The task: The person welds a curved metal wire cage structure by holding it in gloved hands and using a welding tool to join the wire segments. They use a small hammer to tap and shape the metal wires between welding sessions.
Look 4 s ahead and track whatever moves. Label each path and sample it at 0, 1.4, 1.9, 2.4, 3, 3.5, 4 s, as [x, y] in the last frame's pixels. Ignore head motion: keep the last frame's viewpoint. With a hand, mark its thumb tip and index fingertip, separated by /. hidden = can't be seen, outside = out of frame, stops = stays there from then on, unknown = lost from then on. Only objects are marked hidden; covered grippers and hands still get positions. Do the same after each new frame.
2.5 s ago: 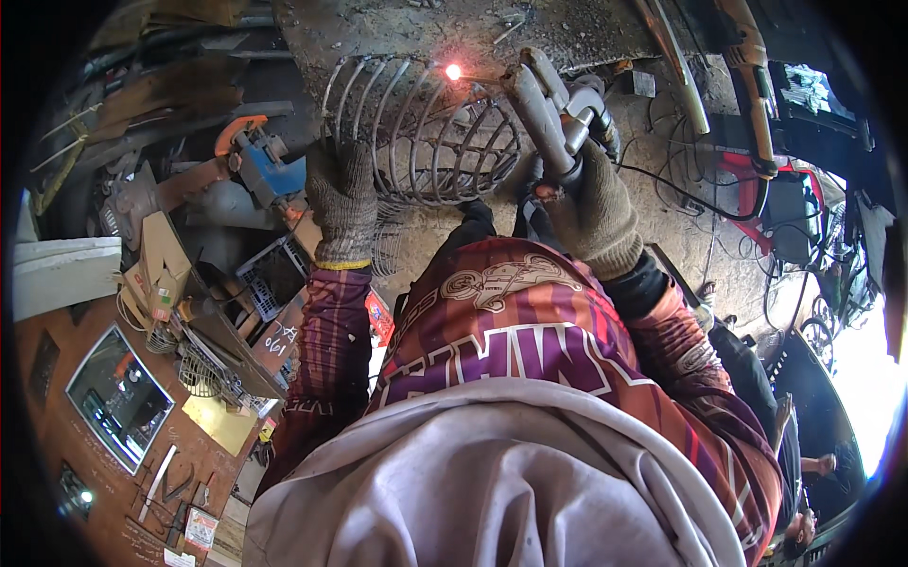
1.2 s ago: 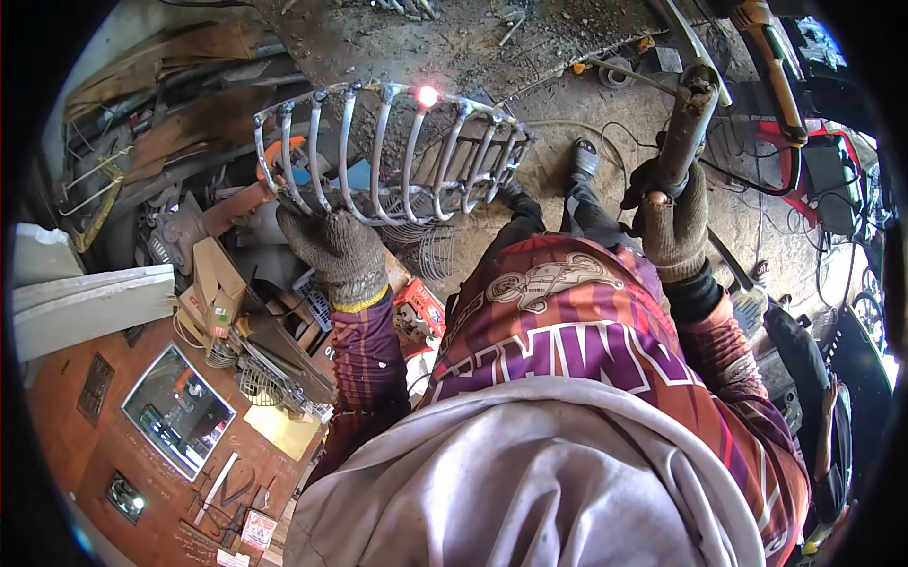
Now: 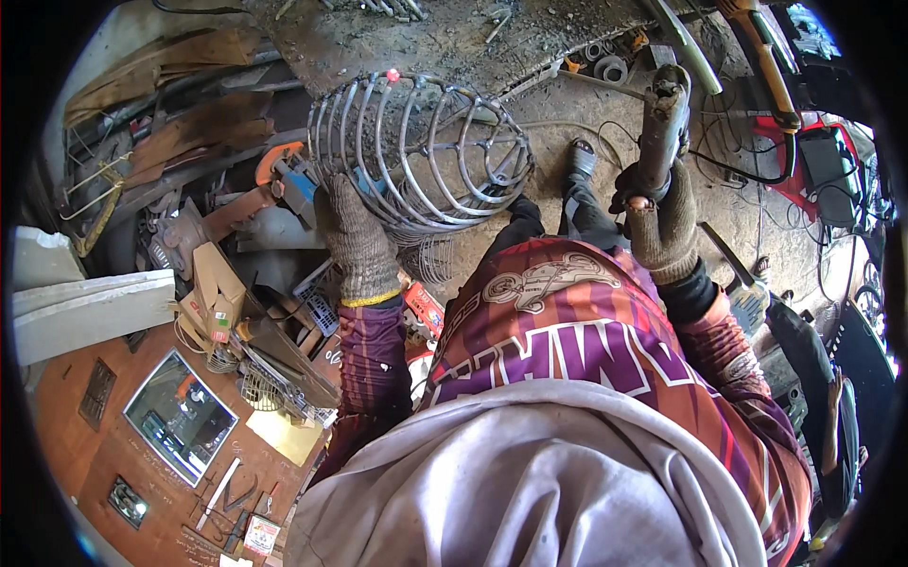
curved metal wire cage: [417, 153] [421, 160] [420, 158] [420, 160] [381, 166] [385, 171] [399, 169]
welding electrode holder: [661, 130] [556, 115] [568, 113] [558, 114] [672, 110] stops
left hand: [330, 175]/[336, 160] [349, 180]/[332, 163] [361, 186]/[338, 172] [346, 189]/[329, 158] [321, 196]/[307, 171] [293, 216]/[301, 172] [283, 199]/[316, 163]
right hand: [624, 197]/[642, 153] [550, 185]/[580, 122] [556, 182]/[584, 124] [554, 183]/[582, 122] [634, 167]/[650, 132] [634, 171]/[648, 137] [631, 176]/[649, 140]

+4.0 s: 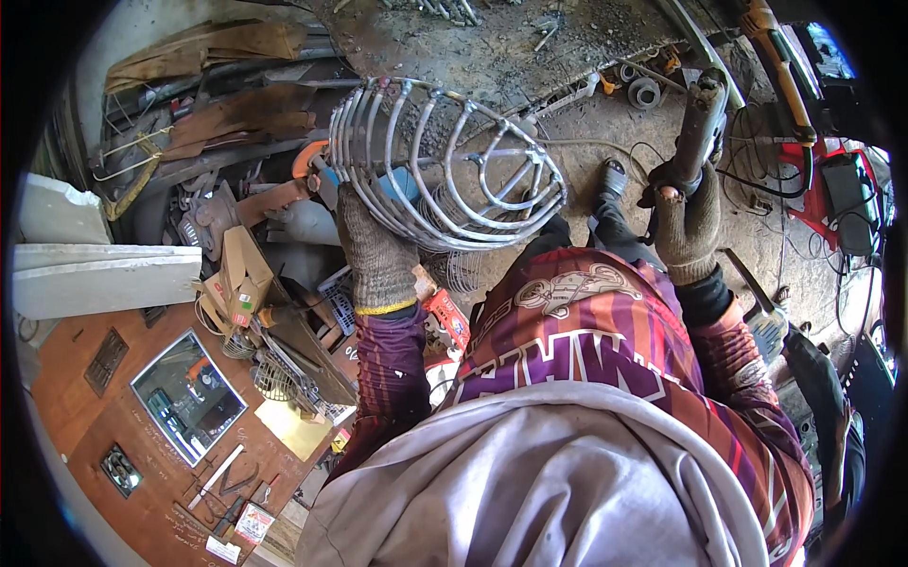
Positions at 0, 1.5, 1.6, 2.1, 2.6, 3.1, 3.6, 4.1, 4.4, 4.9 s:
curved metal wire cage: [443, 164] [456, 169] [455, 169] [439, 161] [432, 160] [429, 163] [429, 152] [440, 154] [448, 153] [470, 143]
welding electrode holder: [698, 129] [576, 123] [579, 120] [687, 113] [704, 121] [705, 123] [709, 124] [712, 126] [709, 126] [654, 131]
left hand: [329, 180]/[363, 152] [384, 177]/[378, 159] [389, 183]/[380, 161] [370, 187]/[362, 163] [337, 197]/[342, 163] [324, 199]/[347, 164] [335, 197]/[338, 165] [400, 208]/[353, 186] [419, 220]/[359, 193] [443, 184]/[412, 167]
right hand: [661, 186]/[678, 153] [577, 185]/[601, 130] [578, 185]/[603, 130] [654, 172]/[671, 141] [670, 174]/[683, 140] [672, 175]/[684, 140] [675, 174]/[679, 150] [675, 175]/[682, 154] [676, 175]/[678, 154] [628, 197]/[648, 156]

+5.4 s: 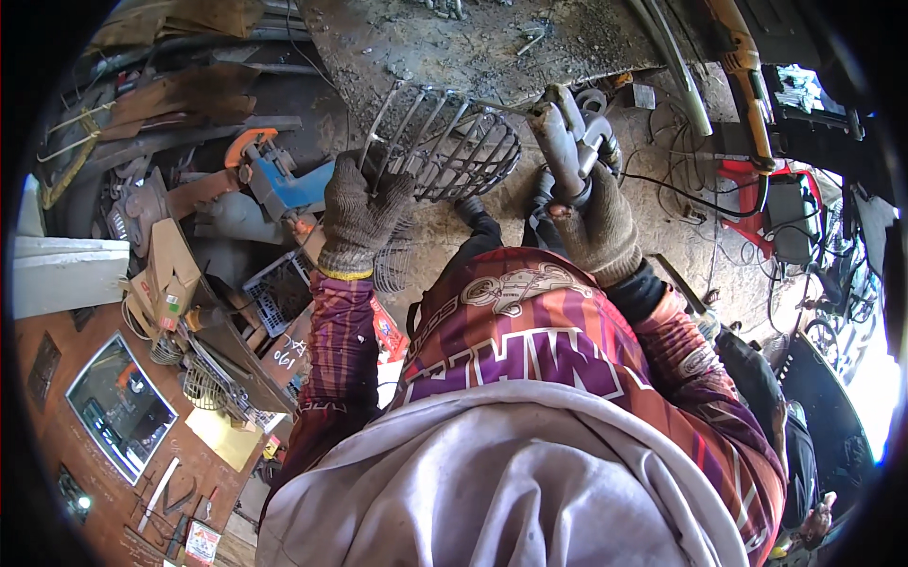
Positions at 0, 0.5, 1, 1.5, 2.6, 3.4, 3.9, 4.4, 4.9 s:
welding electrode holder: [562, 145] [553, 137] [548, 135] [547, 135] [551, 133] [545, 130] [569, 122] [542, 130] [539, 127]
right hand: [548, 209]/[574, 160] [545, 202]/[570, 152] [544, 199]/[567, 150] [542, 202]/[558, 139] [547, 200]/[572, 148] [539, 193]/[554, 136] [554, 183]/[581, 129] [541, 198]/[565, 141] [539, 195]/[562, 140]

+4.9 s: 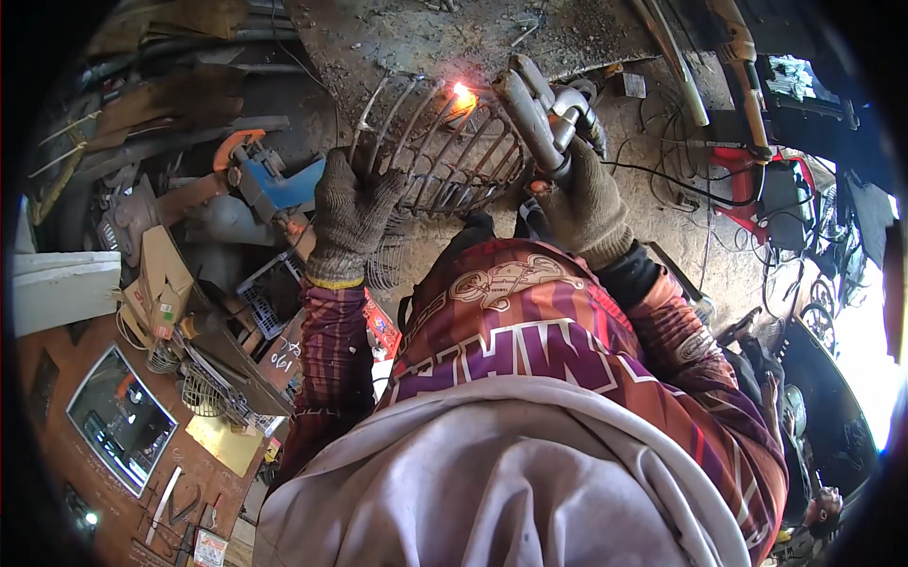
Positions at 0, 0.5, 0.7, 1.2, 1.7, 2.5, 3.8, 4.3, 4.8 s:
curved metal wire cage: [440, 143] [438, 144] [434, 145] [433, 143] [424, 149] [405, 139] [374, 166] [428, 146] [447, 144]
welding electrode holder: [532, 119] [533, 116] [545, 111] [633, 105] [682, 122] [853, 247] hidden hidden hidden
left hand: [398, 172]/[370, 158] [379, 179]/[370, 167] [383, 178]/[367, 155] [395, 170]/[372, 151] [383, 184]/[346, 177] [357, 164]/[338, 142] [320, 189]/[291, 177] [379, 164]/[342, 142] [404, 160]/[357, 133]
right hand: [534, 187]/[556, 131] [527, 181]/[535, 122] [533, 178]/[550, 122] [597, 157]/[617, 134] [631, 162]/[647, 149] [829, 230]/[823, 217] unknown

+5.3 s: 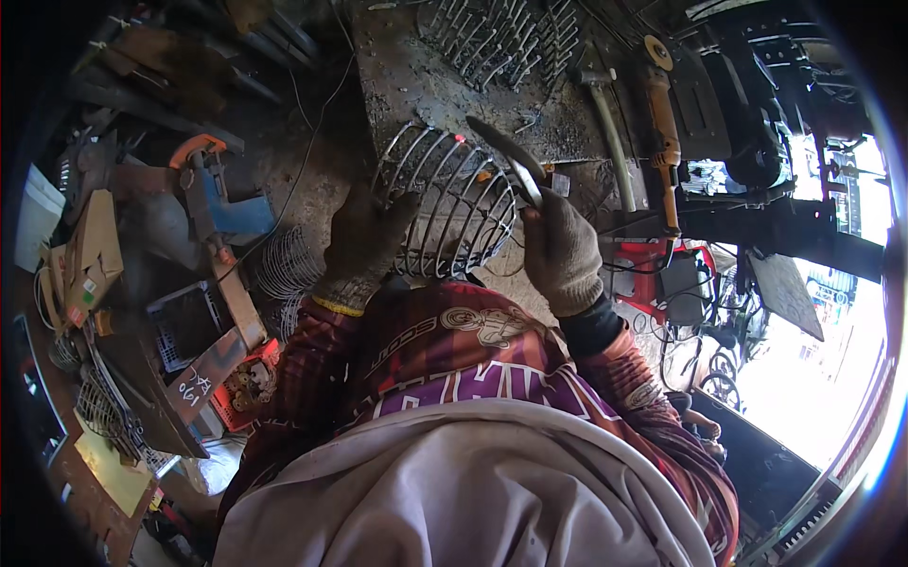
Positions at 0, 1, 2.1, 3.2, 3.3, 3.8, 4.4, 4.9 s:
left hand: [414, 197]/[390, 178] [420, 197]/[395, 180] [423, 198]/[399, 175] [424, 200]/[397, 184] [424, 200]/[397, 182] [425, 208]/[380, 166] [421, 212]/[409, 180] [422, 204]/[396, 172]

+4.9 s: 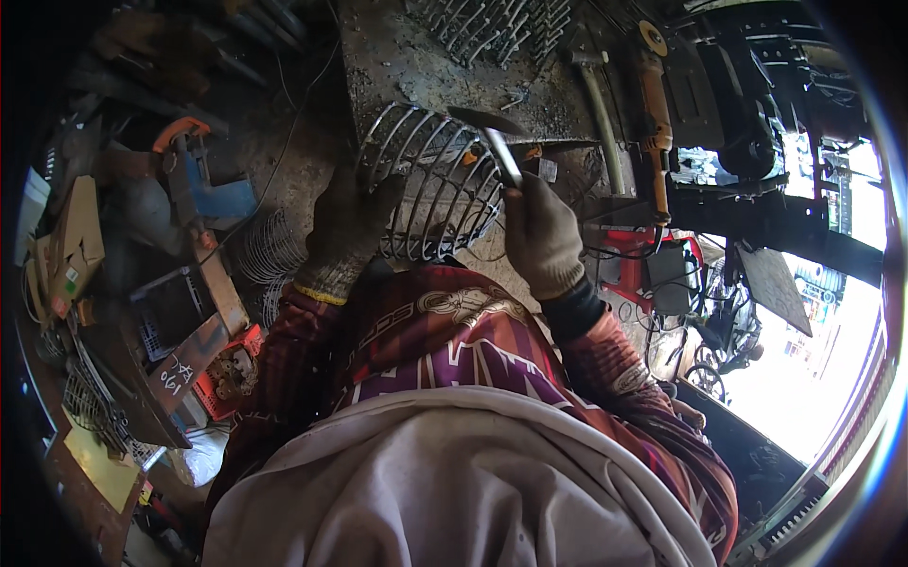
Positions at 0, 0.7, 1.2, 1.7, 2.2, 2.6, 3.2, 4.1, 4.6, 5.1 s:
curved metal wire cage: [430, 181] [429, 181] [431, 183] [430, 178] [393, 185] [389, 187] [406, 182] [415, 186] stops
small chipping hammer with metal handle: [499, 147] [489, 140] [503, 144] [564, 130] [594, 159] [588, 164] [521, 156] [488, 148] [475, 153] [472, 143]
left hand: [399, 181]/[374, 149] [401, 180]/[375, 147] [399, 185]/[372, 147] [389, 187]/[378, 180] [278, 202]/[283, 229] [278, 207]/[287, 202] [363, 195]/[347, 196] [381, 200]/[352, 197] [385, 198]/[356, 198] [388, 197]/[363, 196]
right hand: [504, 190]/[513, 182] [506, 192]/[516, 182] [506, 192]/[517, 177] [550, 179]/[540, 175] [579, 194]/[560, 186] [569, 200]/[552, 199] [524, 206]/[516, 198] [502, 198]/[505, 184] [488, 198]/[494, 176] [481, 190]/[487, 171]

